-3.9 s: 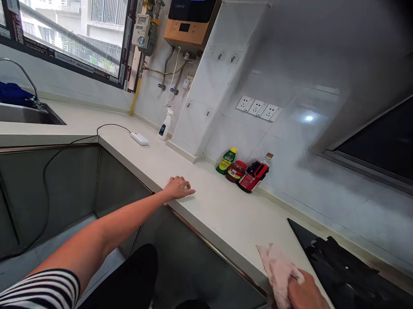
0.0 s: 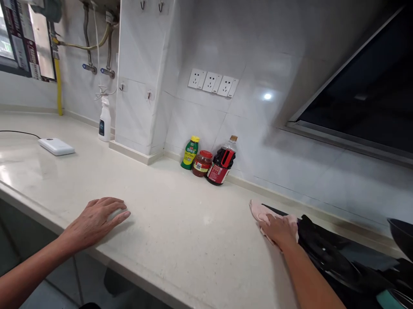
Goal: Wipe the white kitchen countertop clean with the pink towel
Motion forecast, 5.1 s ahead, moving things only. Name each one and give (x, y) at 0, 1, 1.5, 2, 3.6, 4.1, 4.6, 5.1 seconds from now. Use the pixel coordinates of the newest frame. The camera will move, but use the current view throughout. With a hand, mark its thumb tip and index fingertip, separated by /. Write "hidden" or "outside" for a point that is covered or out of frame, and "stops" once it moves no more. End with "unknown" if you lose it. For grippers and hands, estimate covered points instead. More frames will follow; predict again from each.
pink towel: (270, 220) outside (294, 306) (238, 294) hidden outside (275, 307) (281, 296)
left hand: (128, 214)/(127, 210) (128, 215)/(127, 209) (128, 215)/(127, 210) (129, 217)/(128, 211) (130, 220)/(128, 215) (128, 219)/(127, 214) (126, 220)/(127, 215) (125, 222)/(127, 215)
right hand: (261, 219)/(266, 218) outside unknown

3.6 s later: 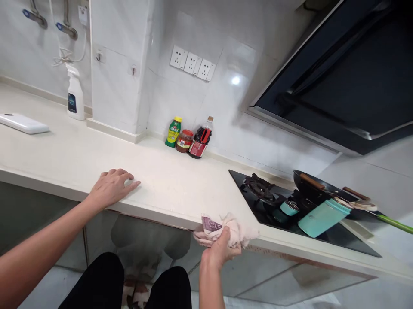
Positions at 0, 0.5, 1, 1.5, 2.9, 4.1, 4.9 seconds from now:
pink towel: hidden (159, 240) (235, 211) (238, 213) (242, 223) (204, 169) (129, 157)

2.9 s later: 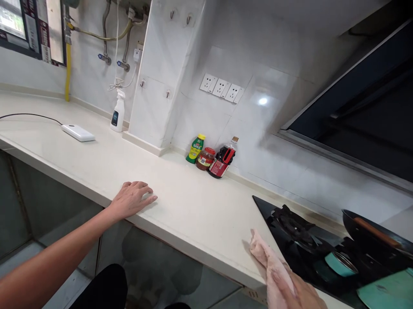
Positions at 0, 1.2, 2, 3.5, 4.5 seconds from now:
pink towel: (271, 268) (224, 190) (153, 167) (162, 192) (247, 249)
left hand: (155, 197)/(152, 195) (153, 199)/(155, 192) (151, 198)/(152, 190) (149, 188)/(149, 180) (154, 189)/(152, 191)
right hand: (275, 281)/(273, 268) (222, 186)/(225, 184) (149, 167)/(151, 163) (157, 192)/(160, 184) (248, 248)/(251, 243)

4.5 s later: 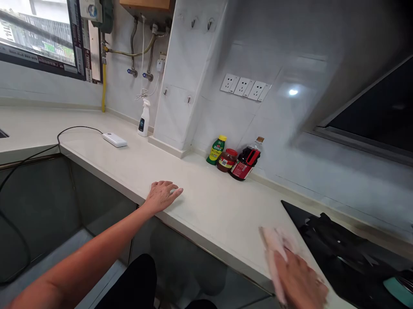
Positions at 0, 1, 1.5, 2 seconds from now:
pink towel: (277, 256) (271, 274) (228, 247) (193, 225)
right hand: (279, 255)/(282, 251) (288, 301)/(294, 274) unknown

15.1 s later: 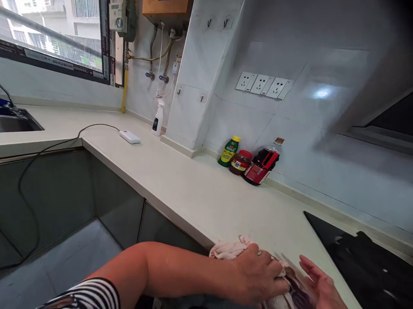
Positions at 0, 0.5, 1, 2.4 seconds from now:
pink towel: (258, 268) (243, 239) (224, 229) hidden
left hand: (272, 297)/(278, 284) (261, 236)/(251, 214) (209, 198)/(211, 195) (179, 189)/(180, 187)

